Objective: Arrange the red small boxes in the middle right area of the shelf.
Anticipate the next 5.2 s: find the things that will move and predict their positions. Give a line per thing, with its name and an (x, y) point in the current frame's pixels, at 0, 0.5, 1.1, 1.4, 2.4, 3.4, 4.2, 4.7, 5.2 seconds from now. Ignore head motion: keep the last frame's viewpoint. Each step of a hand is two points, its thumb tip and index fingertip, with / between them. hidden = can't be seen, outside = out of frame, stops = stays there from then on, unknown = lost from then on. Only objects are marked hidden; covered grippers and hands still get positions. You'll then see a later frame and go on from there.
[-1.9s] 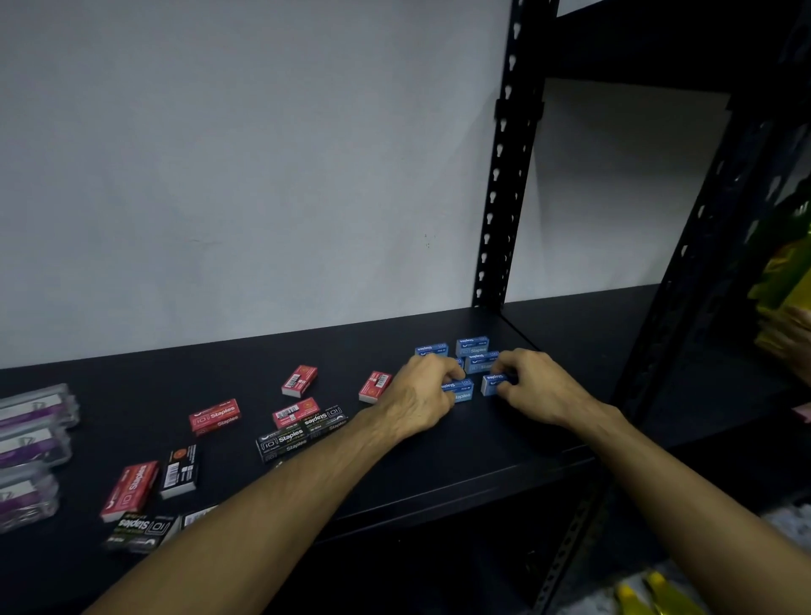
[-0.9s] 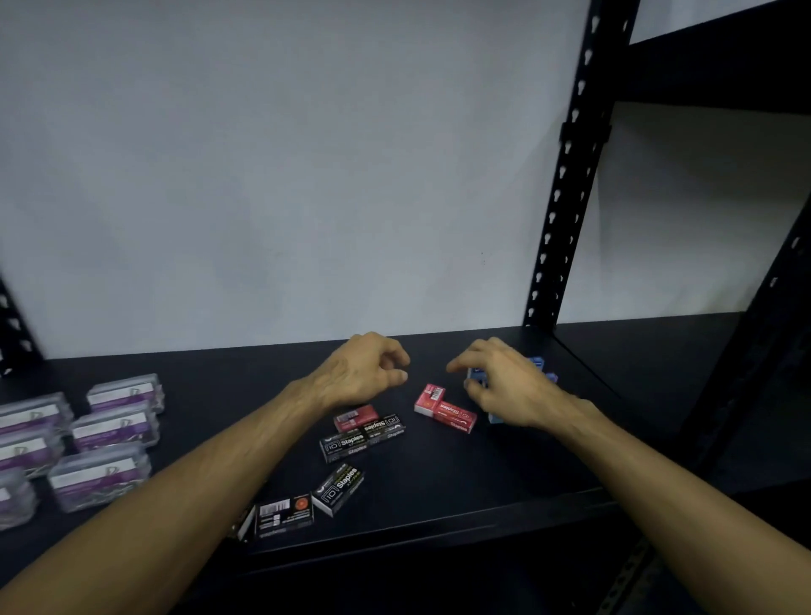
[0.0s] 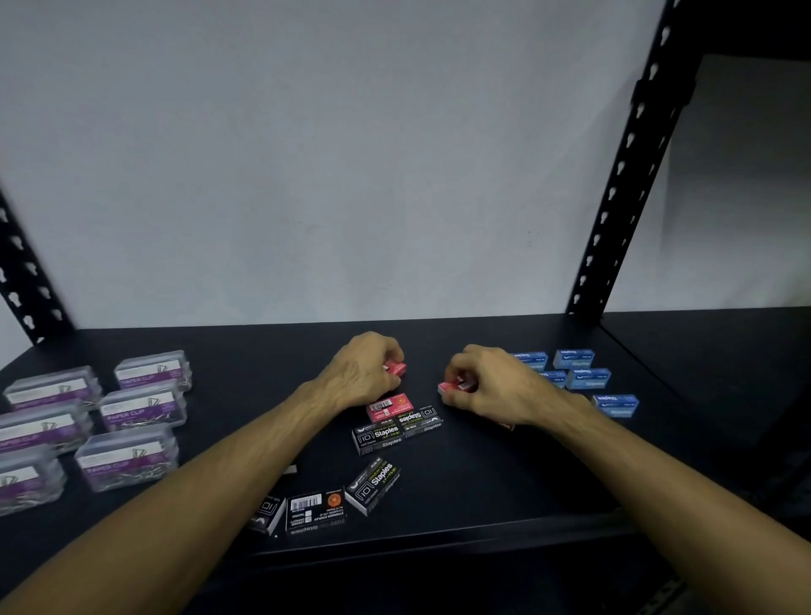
small red staple box: (394, 370) (391, 368) (395, 369) (393, 370) (397, 364) (408, 367) (409, 366) (411, 373) (411, 373)
small red staple box: (450, 387) (442, 381) (447, 375) (448, 374) (454, 376) stops
small red staple box: (508, 425) (508, 425) (508, 425) (508, 425) (508, 425) (508, 425) (508, 425) (485, 411) (476, 425)
left hand: (399, 378)/(399, 358) (385, 358)/(398, 352) (379, 360)/(400, 348) (375, 374)/(399, 348) (396, 369)/(409, 348) (410, 374)/(418, 363) (408, 367)/(407, 331) (398, 394)/(393, 387) (398, 427)/(393, 411)
right hand: (440, 391)/(449, 384) (449, 379)/(439, 372) (466, 366)/(446, 347) (458, 380)/(444, 352) (460, 377)/(455, 372) (465, 367)/(457, 362) (465, 362)/(461, 338) (479, 395)/(495, 397) (466, 413)/(469, 395)

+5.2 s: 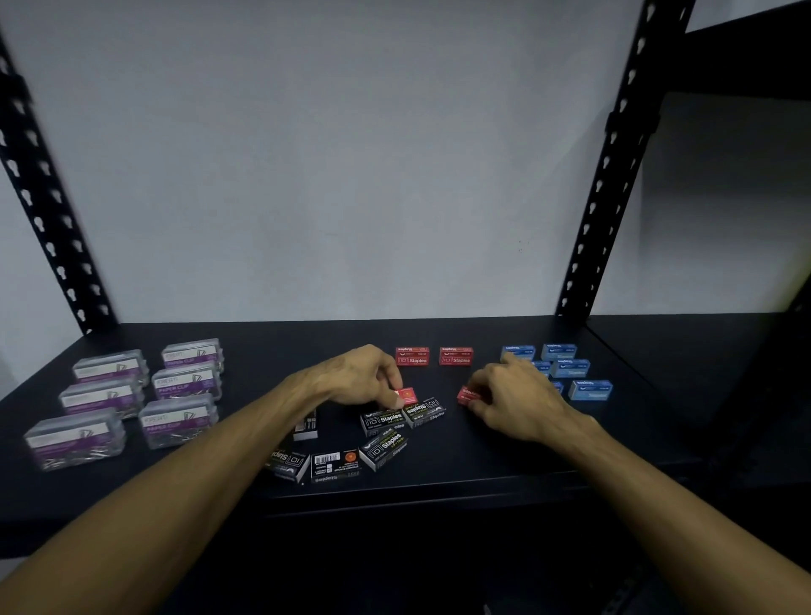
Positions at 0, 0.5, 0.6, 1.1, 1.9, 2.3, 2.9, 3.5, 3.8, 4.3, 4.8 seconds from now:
small red staple box: (404, 396) (407, 397) (407, 397) (396, 387) (409, 373) (407, 376) (405, 379) (410, 375) (418, 372) stops
small red staple box: (469, 397) (466, 396) (464, 395) (464, 393) (468, 387) (455, 379) (457, 367) (452, 375) (452, 373) (452, 373) hidden
left hand: (403, 405)/(399, 392) (412, 403)/(403, 395) (413, 401)/(403, 395) (402, 368)/(384, 387) (409, 385)/(408, 371) (407, 383)/(412, 364) (409, 388)/(406, 370) (413, 380)/(420, 364) (419, 377)/(428, 362) (422, 373)/(426, 353) (350, 364)/(351, 354)
right hand: (462, 393)/(465, 380) (460, 395)/(462, 376) (458, 397)/(462, 373) (456, 403)/(461, 383) (464, 390)/(466, 381) (455, 376)/(452, 365) (461, 374)/(464, 368) (463, 369)/(450, 367) (461, 367)/(448, 360) (458, 364)/(453, 352) (402, 357)/(399, 349)

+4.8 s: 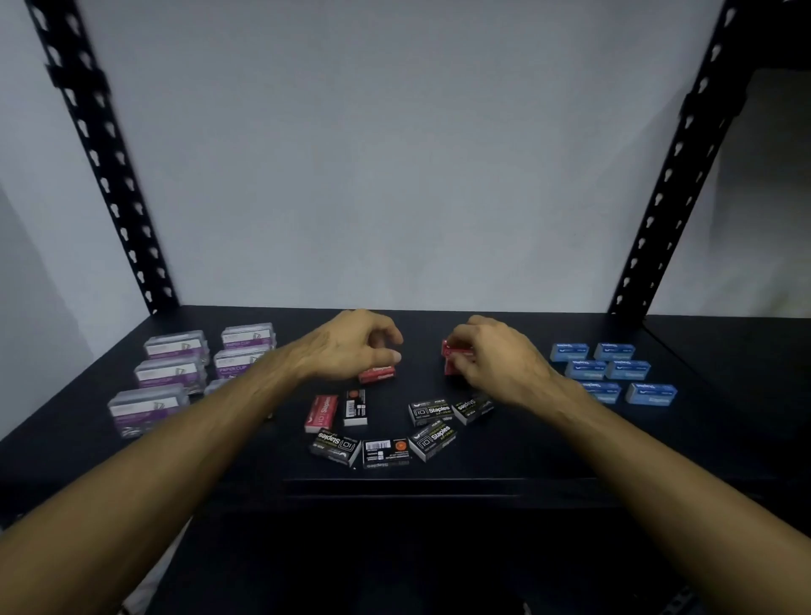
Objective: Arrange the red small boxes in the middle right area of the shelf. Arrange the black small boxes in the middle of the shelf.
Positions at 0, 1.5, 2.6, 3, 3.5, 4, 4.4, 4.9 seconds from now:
small red staple box: (376, 373) (392, 379) (436, 362) (513, 372) (520, 387) (516, 386) (510, 385) (459, 386)
small red staple box: (322, 412) (349, 392) (386, 369) (455, 369) (473, 382) (471, 382) stops
left hand: (400, 354)/(401, 344) (343, 399)/(357, 368) (387, 372)/(394, 360) (456, 372)/(462, 359) (471, 382)/(478, 368) (471, 384)/(478, 367) (455, 376)/(457, 366) (444, 412)/(439, 398)
right hand: (452, 350)/(448, 341) (401, 385)/(390, 357) (454, 358)/(438, 344) (536, 369)/(518, 360) (541, 383)/(523, 375) (532, 381)/(515, 370) (517, 374)/(503, 367) (479, 404)/(453, 382)

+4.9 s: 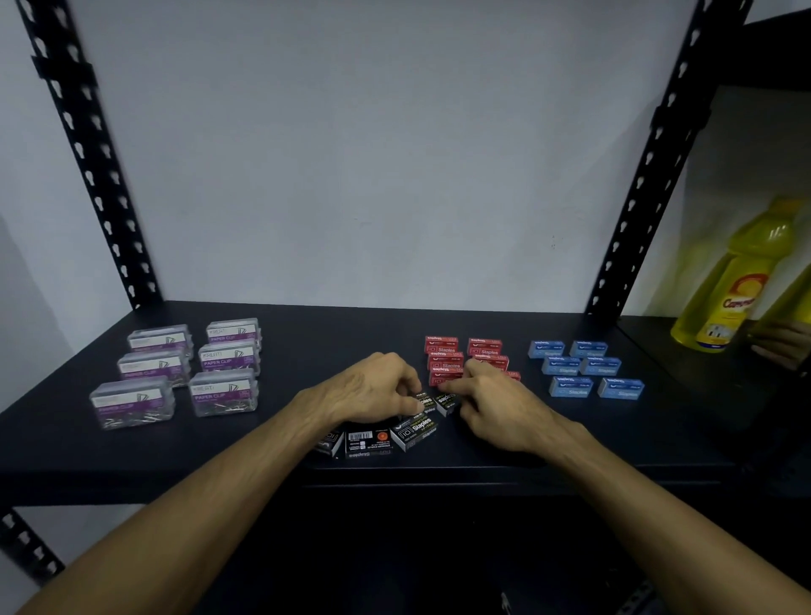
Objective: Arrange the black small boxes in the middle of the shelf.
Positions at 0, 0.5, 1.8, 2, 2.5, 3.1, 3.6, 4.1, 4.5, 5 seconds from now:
small black staple box: (422, 403) (414, 403) (409, 397) (410, 398) (399, 380) (339, 339) (336, 345) (340, 346) (336, 346) (330, 346)
small black staple box: (447, 402) (463, 408) (461, 399) (470, 392) (457, 393) (372, 338) (365, 342) stops
left hand: (425, 405)/(421, 392) (417, 410)/(422, 392) (408, 406)/(422, 395) (401, 406)/(421, 395) (400, 384)/(408, 377) (333, 339)/(340, 334) (331, 344)/(337, 339) (335, 343)/(342, 324) (341, 357)/(349, 347) (321, 447)/(330, 416)
right hand: (459, 397)/(434, 376) (466, 419)/(458, 394) (459, 403)/(466, 399) (472, 405)/(475, 403) (461, 398)/(456, 395) (379, 335)/(371, 333) (375, 339)/(364, 337) (371, 338)/(366, 321) (364, 366)/(349, 363) (362, 411)/(354, 392)

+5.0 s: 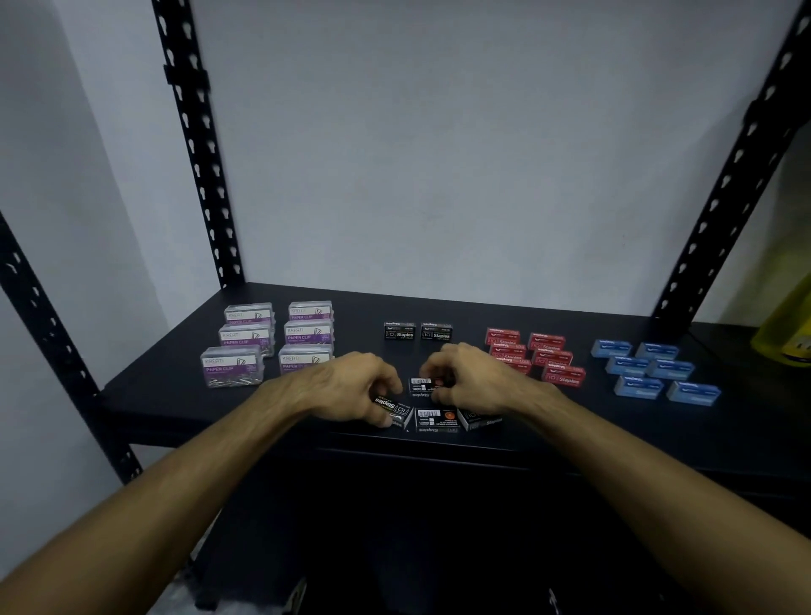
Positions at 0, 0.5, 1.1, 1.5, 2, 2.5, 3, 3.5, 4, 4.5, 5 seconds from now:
small black staple box: (424, 385) (426, 374) (430, 373) (443, 364) (445, 367) (440, 362) (434, 360) (431, 348) stops
small black staple box: (393, 411) (391, 403) (396, 398) (408, 373) (398, 368) (397, 371) (400, 359) (405, 346) stops
left hand: (392, 420)/(400, 394) (391, 421)/(390, 390) (396, 409)/(396, 388) (406, 390)/(406, 370) (404, 378)/(411, 360) (395, 378)/(404, 361) (396, 360)/(406, 347) (396, 350)/(408, 337) (411, 338)/(413, 322) (445, 396)/(443, 380) (449, 435)/(449, 413)
right hand: (429, 392)/(421, 373) (436, 365)/(426, 364) (436, 379)/(431, 363) (448, 362)/(446, 361) (437, 374)/(438, 370) (447, 373)/(445, 369) (451, 359)/(437, 353) (452, 346)/(444, 349) (448, 338)/(444, 327) (477, 374)/(458, 367) (492, 410)/(473, 397)

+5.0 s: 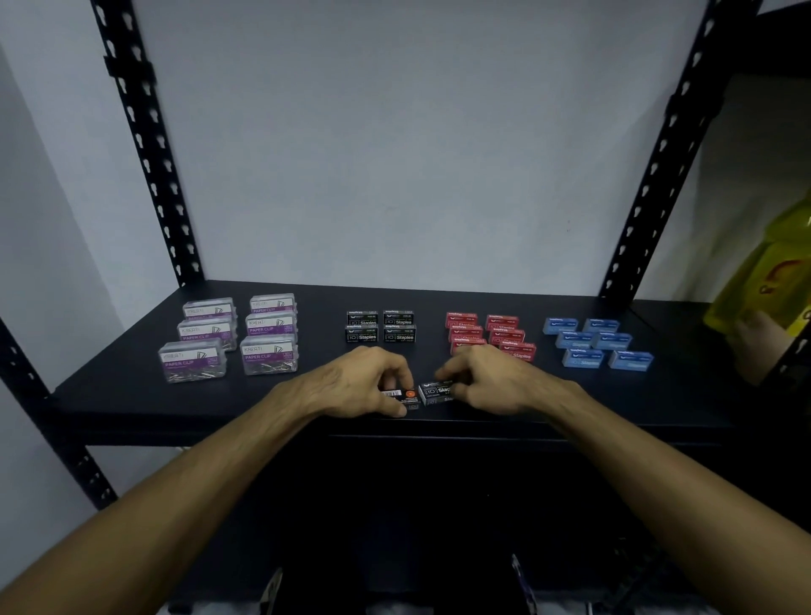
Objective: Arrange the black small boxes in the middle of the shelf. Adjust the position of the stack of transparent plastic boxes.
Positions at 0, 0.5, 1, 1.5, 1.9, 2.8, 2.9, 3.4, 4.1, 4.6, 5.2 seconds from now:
small black staple box: (402, 398) (399, 384) (393, 383) (394, 381) (377, 347) (360, 355) (363, 354) (365, 350) hidden hidden hidden
small black staple box: (437, 392) (441, 387) (441, 383) (440, 383) (421, 357) (398, 353) (397, 351) (397, 346) stops
clear plastic paper clip box with purple label: (193, 360) (193, 360) (193, 360) (193, 360) (193, 360) (193, 360) (193, 360) (193, 360) (193, 360) (191, 362) (225, 360)
clear plastic paper clip box with purple label: (270, 354) (270, 354) (270, 354) (270, 354) (270, 354) (270, 354) (270, 354) (270, 354) (270, 354) (264, 355) (290, 357)
left hand: (409, 411)/(409, 392) (401, 372)/(408, 375) (382, 383)/(404, 368) (402, 389)/(410, 372) (378, 354)/(380, 338) (361, 357)/(369, 340) (361, 354)/(371, 339) (365, 345)/(370, 328) (244, 326)/(243, 312) (196, 359)/(201, 334) (229, 357)/(238, 337)
right hand: (450, 386)/(433, 376) (447, 387)/(437, 371) (449, 390)/(444, 378) (442, 388)/(442, 385) (431, 361)/(428, 360) (412, 354)/(404, 350) (414, 352)/(405, 348) (409, 345)/(405, 336) (278, 337)/(281, 319) (263, 349)/(260, 326) (290, 354)/(287, 333)

